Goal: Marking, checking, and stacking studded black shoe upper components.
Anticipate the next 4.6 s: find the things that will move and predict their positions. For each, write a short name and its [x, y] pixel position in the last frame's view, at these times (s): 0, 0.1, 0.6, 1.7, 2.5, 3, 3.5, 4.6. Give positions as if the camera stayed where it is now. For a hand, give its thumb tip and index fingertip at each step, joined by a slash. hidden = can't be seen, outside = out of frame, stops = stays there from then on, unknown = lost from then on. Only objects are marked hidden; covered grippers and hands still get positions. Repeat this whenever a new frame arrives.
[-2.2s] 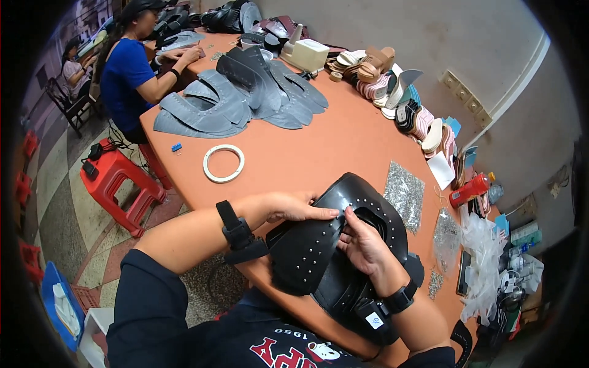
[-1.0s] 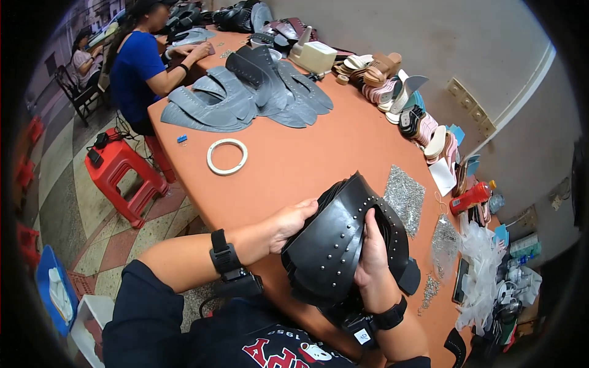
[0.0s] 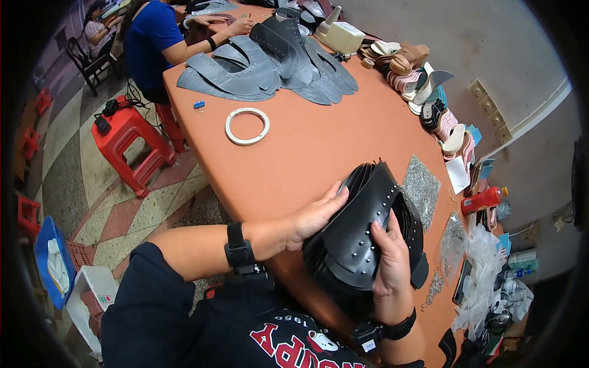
stack of studded black shoe uppers: [364, 225] [358, 220] [361, 216] [359, 218] [349, 216] [345, 200] [332, 203] [368, 195]
plain dark gray U-shaped shoe pieces: [420, 272] [420, 272] [420, 272] [420, 272] [420, 272] [420, 272] [394, 250] [418, 274]
left hand: [345, 190]/[345, 185] [343, 190]/[344, 187] [347, 202]/[345, 188] [349, 245]/[329, 186] [343, 236]/[343, 184] [335, 229]/[342, 170] [314, 231]/[323, 173] [305, 244]/[318, 201]
right hand: [370, 222]/[370, 198] [361, 224]/[369, 200] [355, 227]/[371, 209] [366, 235]/[365, 213] [396, 259]/[388, 257] [395, 257]/[393, 243] [389, 255]/[402, 236] [439, 294]/[445, 289]

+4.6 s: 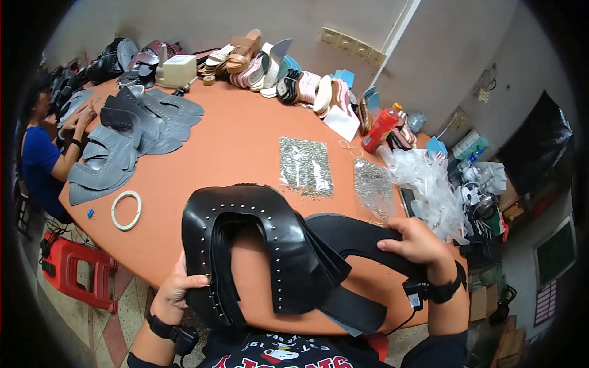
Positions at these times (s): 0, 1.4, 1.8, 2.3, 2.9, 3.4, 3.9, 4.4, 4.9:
stack of studded black shoe uppers: [241, 207] [243, 213] [234, 216] [239, 233] [259, 237] [251, 228] [272, 216] [289, 215] [271, 210]
plain dark gray U-shaped shoe pieces: [350, 239] [384, 176] [378, 184] stops
left hand: [209, 283]/[207, 238] [218, 291]/[206, 241] [223, 288]/[209, 236] [252, 284]/[221, 236] [262, 297]/[231, 247] [319, 282]/[301, 251] [319, 258]/[317, 252] [315, 252]/[316, 244] [303, 254]/[296, 226]
right hand: [380, 247]/[386, 237] [414, 164]/[420, 157] [306, 244]/[308, 239] [315, 237]/[306, 229] [318, 267]/[329, 211] [330, 238]/[332, 216] [346, 246]/[333, 241] [345, 243]/[329, 241] [328, 256]/[330, 246]

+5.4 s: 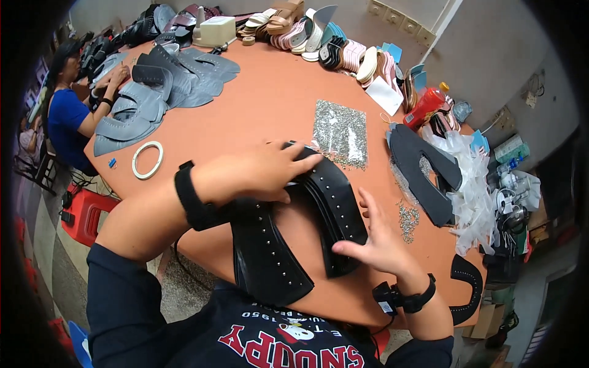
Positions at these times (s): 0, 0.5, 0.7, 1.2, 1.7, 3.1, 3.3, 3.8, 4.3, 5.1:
stack of studded black shoe uppers: [308, 184] [286, 161] [288, 159] [286, 167] [286, 164] [287, 152] [287, 152] [278, 155] [324, 203] [315, 186]
left hand: [282, 203]/[319, 158] [314, 227]/[367, 202] [315, 228]/[364, 208] [324, 234]/[359, 217] [326, 233]/[358, 217] [347, 208]/[373, 184] [343, 209]/[374, 186] [339, 203]/[372, 171] [326, 194]/[363, 152] [318, 184]/[350, 131]
right hand: [337, 245]/[363, 192] [347, 267]/[372, 207] [344, 272]/[367, 217] [342, 280]/[372, 220] [344, 271]/[364, 221] [347, 274]/[350, 261] [347, 278]/[353, 263] [331, 262]/[349, 223] [320, 235]/[338, 203] [337, 206]/[336, 193]

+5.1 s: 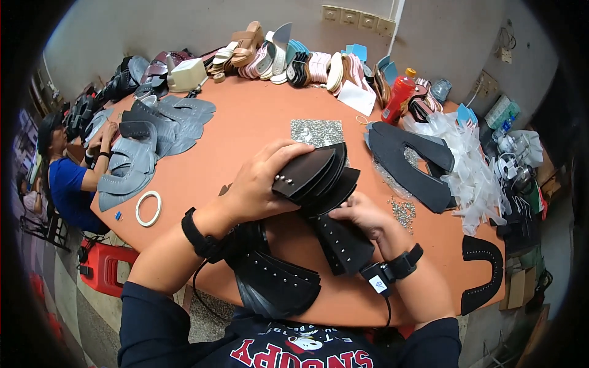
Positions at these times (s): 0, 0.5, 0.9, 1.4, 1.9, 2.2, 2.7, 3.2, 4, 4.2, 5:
stack of studded black shoe uppers: [299, 204] [259, 184] [271, 211] [265, 220] [258, 227] [258, 226] [261, 226] [272, 217] [274, 215] [270, 214] [262, 220]
left hand: [296, 203]/[310, 147] [324, 224]/[351, 189] [309, 223]/[334, 160] [244, 207]/[231, 184] [229, 244]/[222, 228] [247, 273]/[239, 246] [227, 229]/[232, 217] [239, 198]/[235, 193] [258, 161]/[261, 162] [258, 158]/[264, 164] [233, 253]/[239, 235]
right hand: [327, 217]/[325, 205] [342, 207]/[331, 200] [353, 203]/[343, 206] [319, 237]/[324, 185] [304, 278]/[301, 234] [278, 284]/[281, 249] [268, 234]/[276, 215] [269, 220]/[281, 204] [265, 214]/[275, 200] [267, 212]/[279, 193] [291, 247]/[283, 233]

